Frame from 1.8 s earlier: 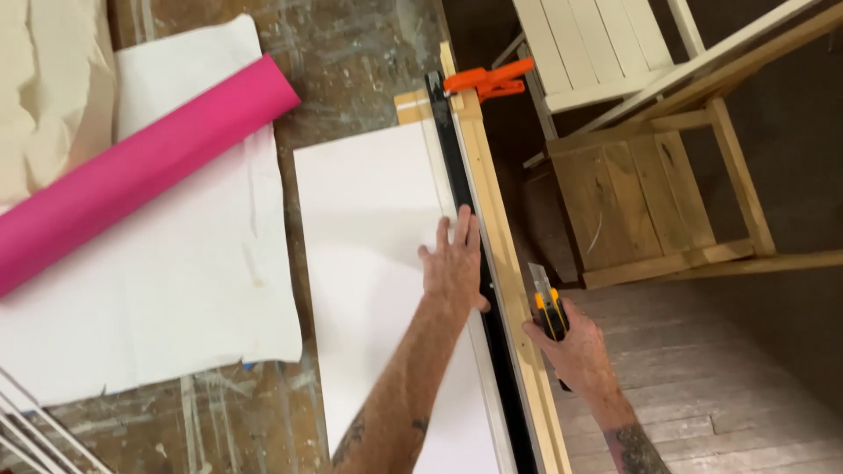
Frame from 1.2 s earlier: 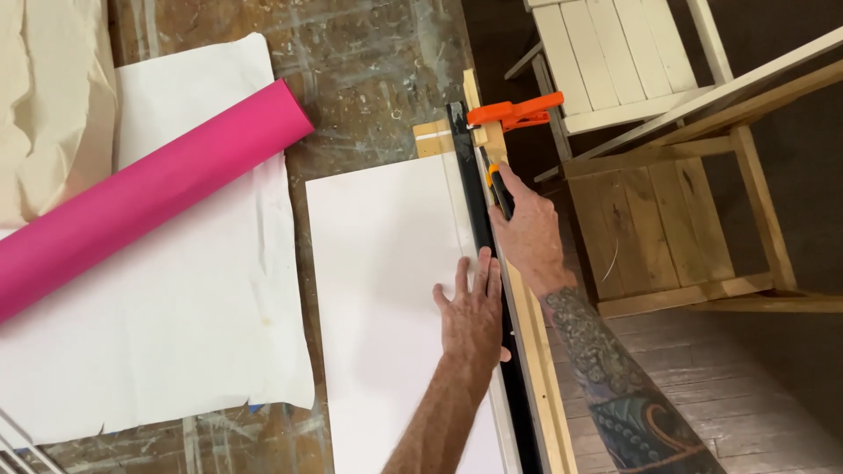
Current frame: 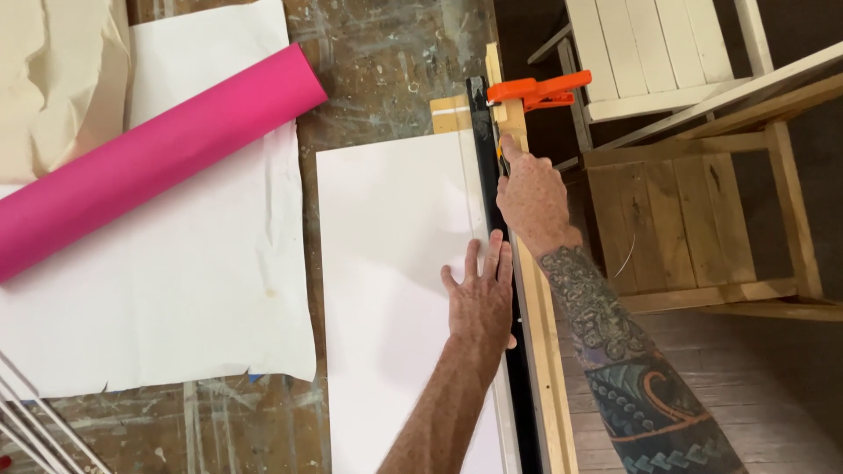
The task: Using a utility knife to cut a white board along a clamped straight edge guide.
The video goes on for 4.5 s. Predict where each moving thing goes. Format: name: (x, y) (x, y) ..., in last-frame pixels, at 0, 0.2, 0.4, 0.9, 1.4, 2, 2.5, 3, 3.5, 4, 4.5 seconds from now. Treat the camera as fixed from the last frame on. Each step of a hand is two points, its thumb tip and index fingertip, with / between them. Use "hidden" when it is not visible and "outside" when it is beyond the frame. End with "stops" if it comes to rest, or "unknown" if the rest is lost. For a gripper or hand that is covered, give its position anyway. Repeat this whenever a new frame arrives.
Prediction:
yellow and black utility knife: (503, 158) (503, 160) (502, 163) (506, 188) (513, 230) (522, 304) (537, 392) (547, 467) (542, 460) (543, 465) outside
left hand: (508, 348)/(505, 251) (507, 346)/(505, 250) (506, 347)/(504, 251) (507, 346)/(503, 248) (506, 345)/(504, 245) (503, 341)/(503, 242) (506, 338)/(499, 234) (507, 336)/(501, 234) outside/(521, 402) outside/(520, 398) outside/(517, 390)
right hand: (503, 180)/(504, 139) (504, 182)/(505, 141) (504, 186)/(503, 144) (509, 211)/(508, 170) (514, 256)/(514, 210) (528, 337)/(524, 286) (536, 426)/(544, 373) outside/(555, 453) outside/(544, 446) outside/(547, 445) outside

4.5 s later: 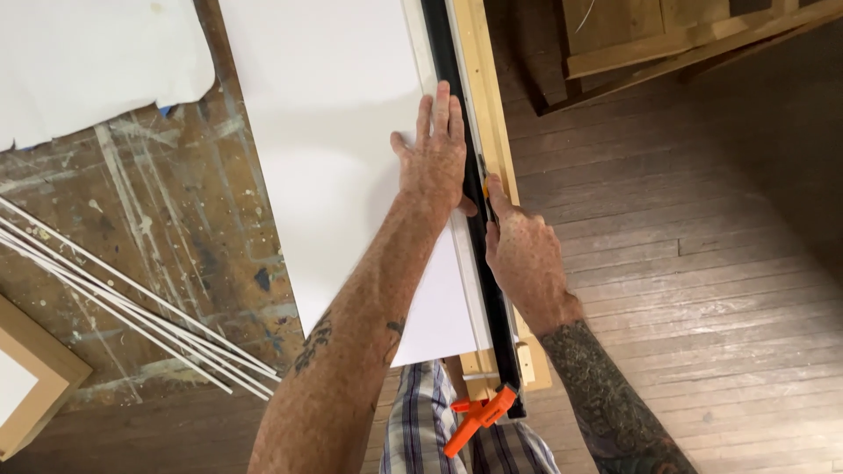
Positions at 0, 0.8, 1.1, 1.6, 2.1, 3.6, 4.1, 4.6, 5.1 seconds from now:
yellow and black utility knife: (487, 195) (507, 307) (513, 355) (521, 376) (572, 401) (560, 360) stops
left hand: (474, 218)/(452, 99) (469, 219)/(448, 100) (467, 220)/(445, 99) (468, 219)/(444, 99) (469, 222)/(447, 105) (500, 358)/(510, 348) (515, 352)/(515, 342) (515, 350)/(515, 338) (509, 348)/(512, 340)
right hand: (491, 226)/(489, 175) (514, 336)/(515, 293) (524, 383)/(523, 339) (528, 411)/(526, 368) (564, 421)/(565, 382) (551, 372)/(551, 352) (542, 374)/(548, 352) (543, 377)/(550, 358) (543, 371)/(548, 350)

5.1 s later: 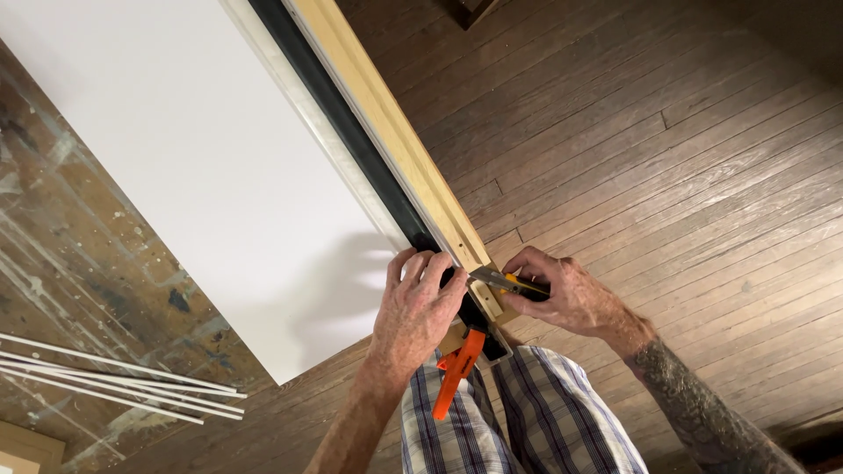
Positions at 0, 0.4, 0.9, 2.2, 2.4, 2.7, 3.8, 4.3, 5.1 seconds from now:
thin white strip: (369, 129) (369, 129) (369, 129) (369, 129) (369, 129) (369, 129) (369, 129) (358, 115) (364, 114)
left hand: (460, 286)/(460, 276) (465, 293)/(460, 280) (468, 299)/(466, 281) (450, 301)/(447, 273) (445, 302)/(450, 277) (450, 301)/(448, 278) (465, 279)/(460, 278) (467, 275)/(462, 275) (451, 283)/(457, 284)
right hand: (505, 298)/(507, 274) (500, 298)/(504, 272) (504, 298)/(505, 270) (509, 303)/(512, 279) (505, 300)/(511, 276) (503, 297)/(504, 276) (507, 293)/(508, 269) (514, 293)/(514, 268) (463, 288)/(485, 274)

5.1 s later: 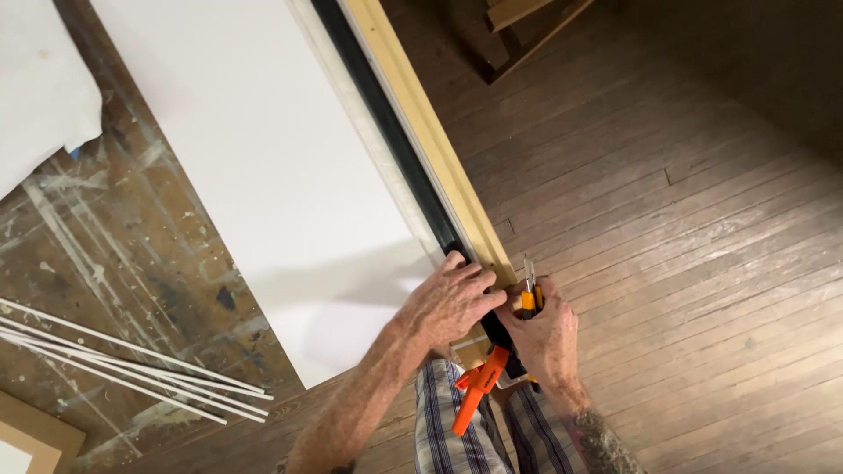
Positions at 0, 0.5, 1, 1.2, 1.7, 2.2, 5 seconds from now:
yellow and black utility knife: (532, 298) (536, 294) (586, 352) (608, 382) (595, 333) (542, 305) (501, 306)
thin white strip: (415, 147) (418, 144) (403, 117) (397, 105) (408, 109) (411, 123) (44, 360)
left hand: (482, 303)/(487, 303) (460, 305)/(456, 262) (464, 276)/(457, 251) (478, 232)/(488, 220) (487, 244)/(487, 218) (489, 242)/(488, 218) (164, 397)/(131, 404)
right hand: (494, 307)/(513, 296) (506, 298)/(522, 288) (550, 359)/(570, 356) (552, 341)/(558, 337) (541, 322)/(543, 316) (504, 306)/(498, 298) (485, 304)/(477, 309)

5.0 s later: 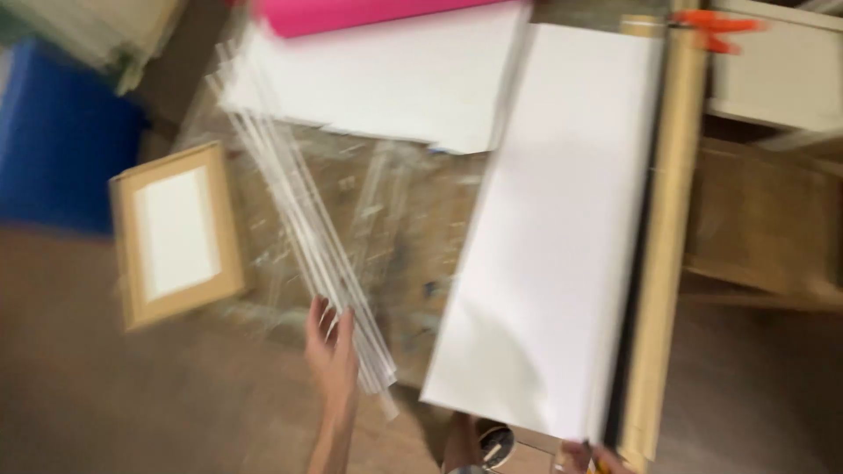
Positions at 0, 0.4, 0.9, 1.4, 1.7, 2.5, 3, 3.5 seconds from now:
yellow and black utility knife: (597, 462) (674, 328) (670, 291) (695, 280) (683, 280) (670, 221) (669, 226) (663, 227)
large white board: (551, 224) (546, 227) (543, 221) (539, 218) (537, 218) (530, 221) (535, 205) (535, 205)
left hand: (352, 314)/(317, 298) (477, 249)/(449, 225) (511, 221)/(465, 207) (501, 212)/(466, 201) (515, 217)/(470, 199) (503, 220)/(469, 194) (622, 202)/(645, 131) (636, 194)/(658, 112)
right hand: (586, 448)/(568, 447) (635, 315)/(663, 299) (649, 284)/(661, 267) (660, 268)/(668, 260) (654, 272)/(658, 270) (640, 218)/(676, 213) (635, 220)/(667, 219) (636, 222)/(667, 217)

